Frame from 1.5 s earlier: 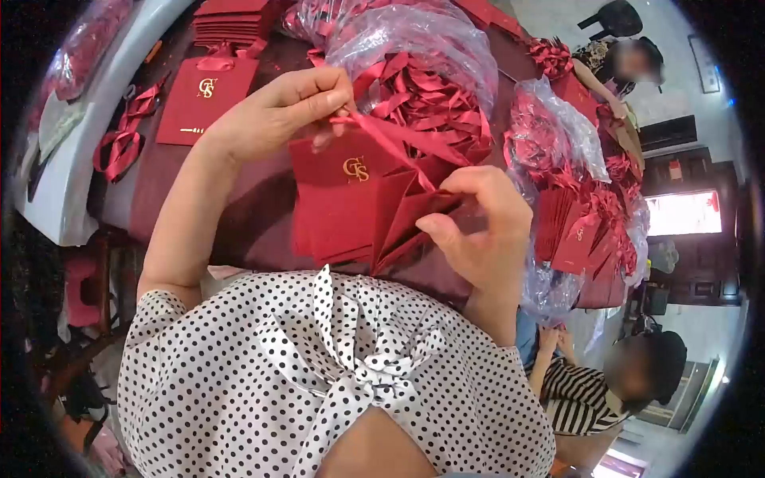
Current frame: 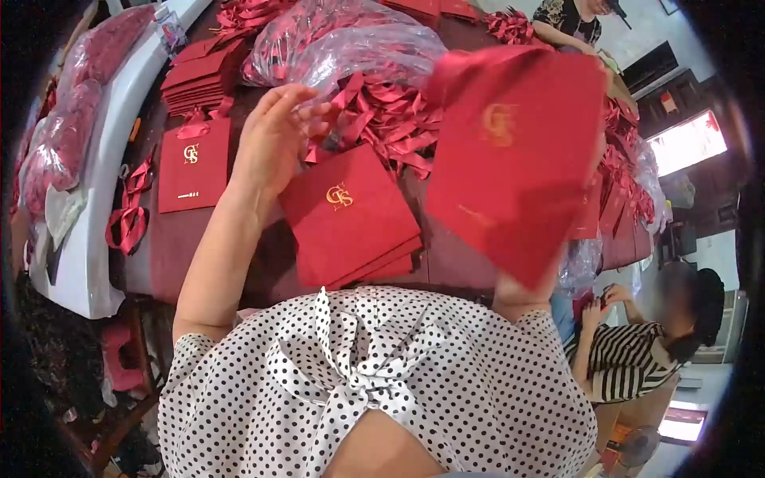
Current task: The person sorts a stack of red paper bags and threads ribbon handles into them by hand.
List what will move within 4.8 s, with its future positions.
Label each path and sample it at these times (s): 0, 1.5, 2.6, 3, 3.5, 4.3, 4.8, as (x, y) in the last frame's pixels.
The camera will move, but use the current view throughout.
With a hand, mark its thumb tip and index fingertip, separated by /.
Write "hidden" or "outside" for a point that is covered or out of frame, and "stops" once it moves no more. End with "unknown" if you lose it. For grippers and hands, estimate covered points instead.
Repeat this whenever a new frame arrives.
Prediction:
red paper gift bag with gold logo: (512, 161) (365, 211) (355, 218) (355, 219) (354, 222) (377, 231) (363, 232)
red satin ribbon handle: (460, 66) (301, 219) (291, 231) (291, 234) (294, 243) hidden hidden
red satin ribbon handle: hidden (480, 168) (371, 165) (373, 160) (365, 166) (396, 194) (343, 225)
left hand: (299, 89)/(311, 87) (353, 157)/(351, 158) (350, 166)/(342, 163) (350, 169)/(340, 162) (351, 167)/(342, 163) (354, 189)/(357, 176) (354, 174)/(349, 164)
right hand: (481, 76)/(463, 78) (563, 177)/(560, 160) (380, 168)/(380, 158) (378, 165)/(377, 156) (376, 171)/(379, 164) (380, 171)/(380, 166) (374, 173)/(376, 157)

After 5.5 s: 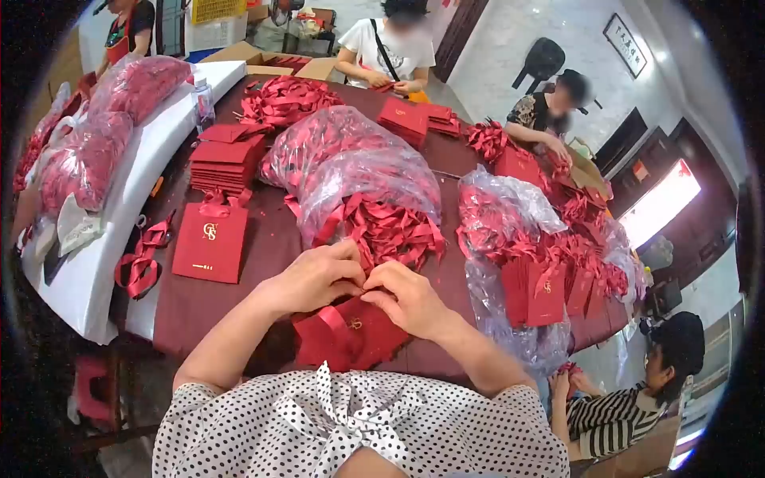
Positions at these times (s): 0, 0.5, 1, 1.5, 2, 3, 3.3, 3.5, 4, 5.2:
red paper gift bag with gold logo: (356, 333) (359, 320) (359, 333) (360, 330) (367, 318) (363, 323) (362, 326) (362, 326) (362, 326) (360, 334)
red satin ribbon handle: (335, 320) (345, 302) (338, 269) (351, 274) (429, 295) (380, 323) (375, 321) (376, 320) (370, 307) (363, 271)
left hand: (358, 293)/(362, 279) (323, 250)/(331, 237) (333, 281)/(328, 284) (347, 315)/(338, 300) (349, 296)/(330, 285) (351, 278)/(347, 290) (353, 282)/(349, 294) (352, 282)/(350, 294) (355, 280)/(347, 292) (349, 294)/(341, 294)
right hand: (368, 297)/(372, 287) (368, 297)/(376, 285) (374, 297)/(382, 285) (376, 300)/(381, 281) (478, 323)/(483, 314) (368, 308)/(367, 299) (366, 313)/(365, 307) (367, 305)/(371, 303) (355, 296)/(363, 297) (348, 300)/(361, 282)

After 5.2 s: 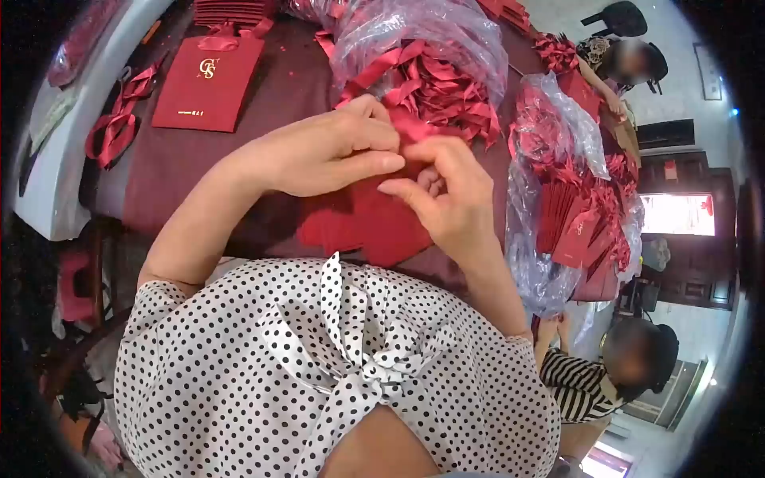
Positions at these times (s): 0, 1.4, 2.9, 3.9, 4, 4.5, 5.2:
red paper gift bag with gold logo: (392, 215) (416, 175) (192, 77) stops
red paper gift bag with gold logo: (329, 221) (329, 221) (375, 195) (372, 203) (375, 200) (372, 207) (372, 208)
red satin ribbon handle: (412, 131) (474, 130) (191, 37) stops
red satin ribbon handle: hidden hidden (517, 137) (426, 156) (429, 154) (418, 155) (410, 148)
left hand: (402, 159)/(385, 157) (397, 196)/(395, 137) (397, 151)/(392, 131) (405, 147)/(394, 146) (406, 139)/(404, 143) (409, 147)/(398, 149) (409, 149)/(394, 150)
right hand: (395, 168)/(421, 146) (489, 172)/(501, 172) (485, 144)/(494, 144) (427, 156)/(424, 144) (424, 153)/(421, 136) (426, 163)/(428, 155) (423, 169)/(428, 169)

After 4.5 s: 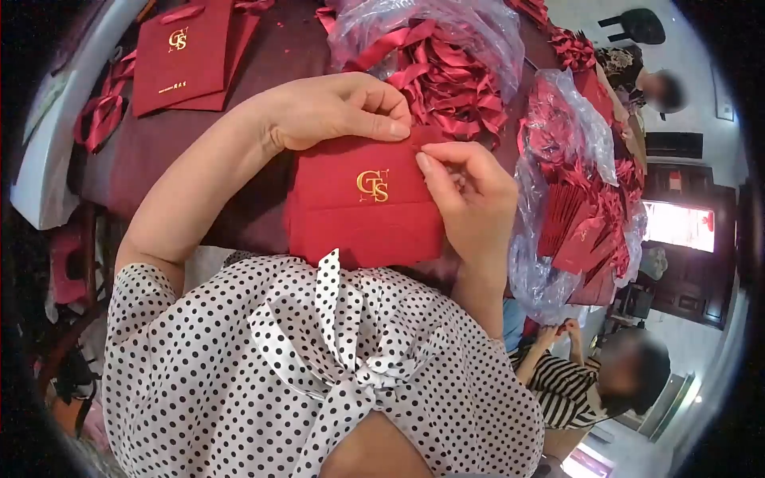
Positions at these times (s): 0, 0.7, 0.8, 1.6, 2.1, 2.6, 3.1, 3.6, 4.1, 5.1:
red paper gift bag with gold logo: (366, 200) (366, 202) (367, 198) (353, 211) (377, 210) (395, 182) (421, 211) (403, 211) (399, 204) (403, 214)
red satin ribbon handle: (421, 149) (413, 141) (412, 137) (404, 140) (410, 128) (516, 203) (481, 160) (449, 147) (457, 190) (419, 180)
left hand: (411, 140)/(399, 141) (412, 142)/(395, 141) (412, 140)/(395, 139) (385, 140)/(376, 137) (381, 123)/(386, 91) (386, 146)/(361, 124) (412, 175)/(390, 159) (417, 153)/(406, 165) (411, 146)/(406, 155) (386, 186)/(378, 163)
right hand: (429, 159)/(432, 150) (426, 166)/(431, 167) (417, 159)/(424, 148) (399, 162)/(414, 132) (422, 170)/(437, 146) (531, 291)/(551, 280) (516, 200)/(525, 176) (452, 169)/(451, 155) (430, 179)/(433, 174) (416, 184)/(422, 183)

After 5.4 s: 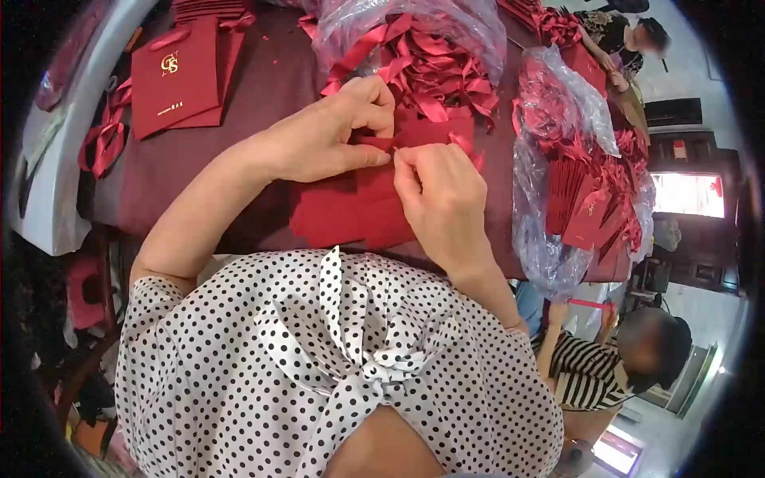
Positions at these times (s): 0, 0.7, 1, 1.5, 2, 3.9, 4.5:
red paper gift bag with gold logo: (400, 191) (391, 166) (390, 160) (383, 182) (384, 203) (391, 173) (372, 160)
red satin ribbon handle: (461, 146) (454, 106) (457, 95) (455, 128) (446, 138) (431, 77) hidden
left hand: (376, 163)/(367, 143) (375, 131)/(376, 122) (373, 125)/(374, 113) (372, 131)/(368, 127) (375, 169)/(375, 161) (397, 87)/(406, 72) (371, 95)/(353, 92)
right hand: (399, 167)/(410, 166) (397, 130)/(399, 126) (396, 116)/(401, 112) (396, 153)/(406, 133) (397, 186)/(416, 171) (464, 88)/(428, 80) (490, 130)/(500, 123)

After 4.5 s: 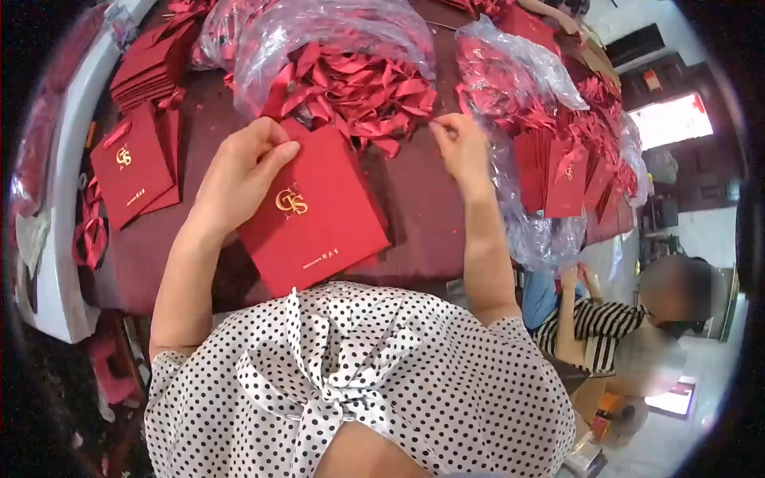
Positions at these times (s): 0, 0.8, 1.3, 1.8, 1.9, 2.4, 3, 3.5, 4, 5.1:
red paper gift bag with gold logo: (308, 209) (300, 224) (290, 228) (287, 231) (293, 227) (296, 225) (302, 227) (302, 242) (301, 246) (314, 200)
red satin ribbon handle: (424, 122) (372, 195) (320, 170) (292, 168) (298, 161) (298, 158) (309, 154) (304, 175) (290, 180) (301, 108)
left hand: (287, 150)/(273, 152) (295, 177)/(292, 170) (286, 177)/(277, 169) (287, 175)/(276, 174) (289, 173)/(278, 174) (287, 169)/(283, 165) (286, 169)/(285, 162) (289, 185)/(292, 175) (302, 185)/(299, 175) (225, 137)/(225, 118)
right hand: (432, 131)/(442, 120) (393, 151)/(387, 139) (315, 175)/(322, 168) (302, 176)/(305, 172) (306, 171)/(313, 163) (308, 172)/(312, 169) (311, 170)/(315, 163) (318, 178)/(322, 169) (317, 186)/(314, 175) (329, 195)/(330, 171)

